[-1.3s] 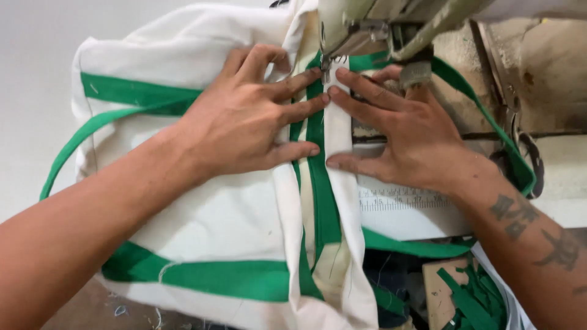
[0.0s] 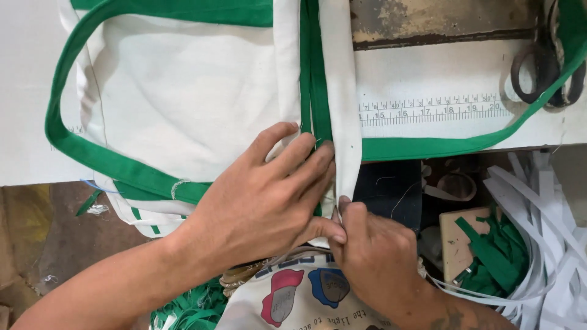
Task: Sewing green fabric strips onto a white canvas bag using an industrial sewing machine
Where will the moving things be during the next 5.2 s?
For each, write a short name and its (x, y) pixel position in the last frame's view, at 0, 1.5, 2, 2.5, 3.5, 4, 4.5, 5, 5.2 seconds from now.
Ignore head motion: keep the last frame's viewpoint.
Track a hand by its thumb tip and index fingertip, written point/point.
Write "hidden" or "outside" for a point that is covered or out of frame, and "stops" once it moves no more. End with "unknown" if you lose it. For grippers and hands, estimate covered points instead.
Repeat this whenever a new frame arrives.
white canvas bag with green straps: (238, 101) (219, 86) (225, 77) (221, 39) (222, 41) (221, 47) (216, 42) (220, 53) (219, 56)
left hand: (350, 237)/(323, 161) (334, 112)/(330, 43) (326, 106)/(324, 36) (309, 58)/outside (313, 93)/(313, 75) (312, 131)/(310, 113) (314, 141)/(303, 91) (323, 155)/(316, 93) (321, 155)/(319, 91)
right hand: (334, 214)/(349, 229) (338, 108)/(328, 25) (335, 110)/(324, 27) (324, 61)/outside (353, 148)/(364, 151) (342, 167)/(348, 154) (340, 170)/(347, 175) (334, 173)/(340, 147) (334, 172)/(337, 146)

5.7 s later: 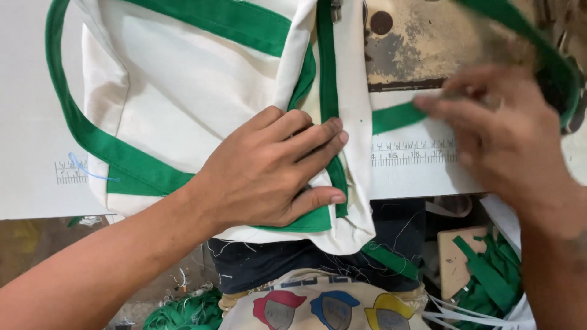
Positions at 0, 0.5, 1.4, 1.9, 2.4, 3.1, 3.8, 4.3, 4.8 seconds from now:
white canvas bag with green straps: (234, 101) (233, 100) (229, 96) (219, 50) (217, 31) (216, 31) (208, 4) outside outside
metal scissors with dark handles: (559, 50) (559, 50) (559, 50) (559, 50) (559, 50) (559, 50) (559, 50) (559, 50) (517, 16)
left hand: (345, 203)/(343, 136) (333, 198)/(339, 129) (336, 203)/(340, 132) (323, 145)/(333, 88) (328, 118)/(330, 59) (325, 119)/(336, 63) (325, 78)/(331, 28) (316, 63)/(332, 21) (278, 128)/(275, 61)
right hand: (448, 108)/(425, 99) (346, 163)/(347, 110) (345, 166)/(338, 110) (343, 125)/(334, 68) (342, 93)/(335, 34) (343, 101)/(343, 56) (348, 72)/(345, 22) outside (486, 77)/(504, 30)

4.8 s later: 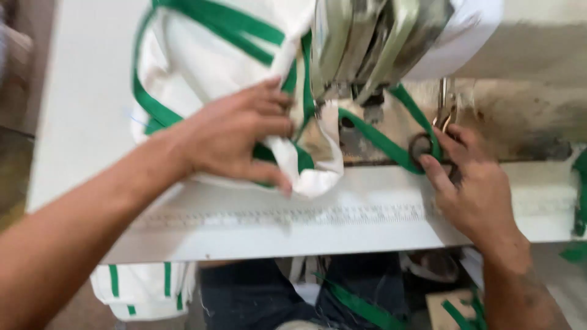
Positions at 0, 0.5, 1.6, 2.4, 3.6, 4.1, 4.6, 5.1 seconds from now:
white canvas bag with green straps: (238, 78) (234, 100) (248, 126) (250, 128) (245, 99) (209, 142) (217, 125) (215, 137)
metal scissors with dark handles: (442, 124) (484, 135) (468, 136) stops
left hand: (288, 194)/(284, 148) (307, 231)/(298, 231) (339, 207)/(315, 157) (329, 218)/(318, 158) (278, 211)/(307, 130) (327, 266)/(315, 277) (319, 200)/(317, 156) (315, 205)/(317, 181)
right hand: (428, 161)/(436, 132) (473, 164)/(486, 135) (330, 184)/(337, 162) (325, 172)/(331, 148) (328, 147)/(324, 116) (340, 179)/(333, 164) (338, 189)/(324, 179) (344, 184)/(324, 169)

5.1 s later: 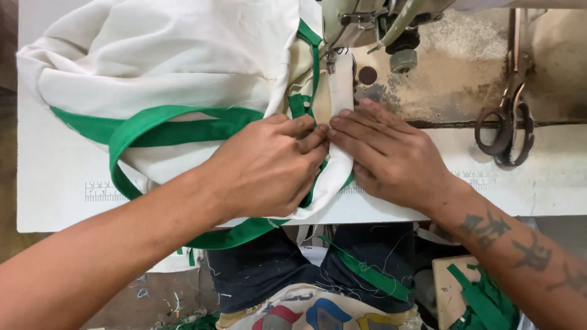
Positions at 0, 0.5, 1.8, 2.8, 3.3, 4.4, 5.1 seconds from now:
white canvas bag with green straps: (202, 92) (207, 88) (238, 126) (209, 106) (209, 105) (214, 128) (212, 89)
left hand: (318, 171)/(322, 144) (330, 159)/(326, 111) (331, 229)/(336, 221) (318, 162)/(334, 104) (313, 167)/(338, 123) (338, 229)/(324, 204) (314, 147)/(340, 116)
right hand: (353, 148)/(330, 130) (352, 148)/(333, 135) (412, 126)/(433, 103) (369, 191)/(337, 160) (337, 141)/(343, 101) (384, 141)/(372, 95) (345, 146)/(336, 124)

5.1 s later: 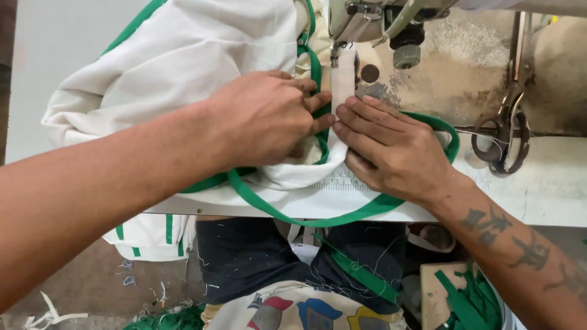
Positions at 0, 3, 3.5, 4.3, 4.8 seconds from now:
white canvas bag with green straps: (211, 78) (196, 36) (156, 67) (147, 150) (177, 170)
left hand: (310, 144)/(338, 116) (336, 94)/(324, 11) (291, 136)/(281, 50) (264, 146)/(257, 87) (270, 140)/(283, 122)

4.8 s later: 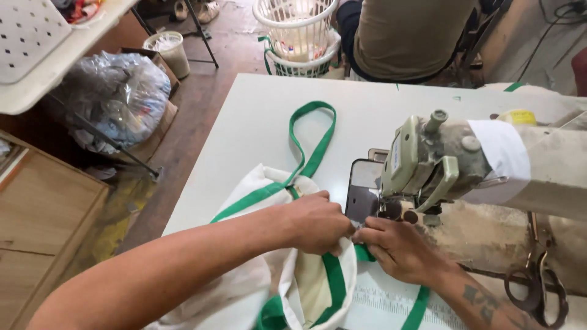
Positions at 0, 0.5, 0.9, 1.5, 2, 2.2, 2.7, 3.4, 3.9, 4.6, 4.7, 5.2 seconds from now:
white canvas bag with green straps: (266, 261) (228, 282) outside outside outside outside outside (188, 285) (208, 302) (180, 292) (169, 272) (89, 239)
left hand: (337, 250)/(346, 238) outside/(301, 308) (302, 327)/outside outside (133, 191)/(154, 186) (138, 167)/(155, 160) (165, 80)/(135, 54) outside (197, 68)/(154, 87) unknown
right hand: (367, 240)/(355, 241) (387, 262)/(363, 247) (358, 296)/(332, 277) (395, 236)/(398, 230) (391, 262)/(397, 259) outside (188, 158)/(145, 87) unknown

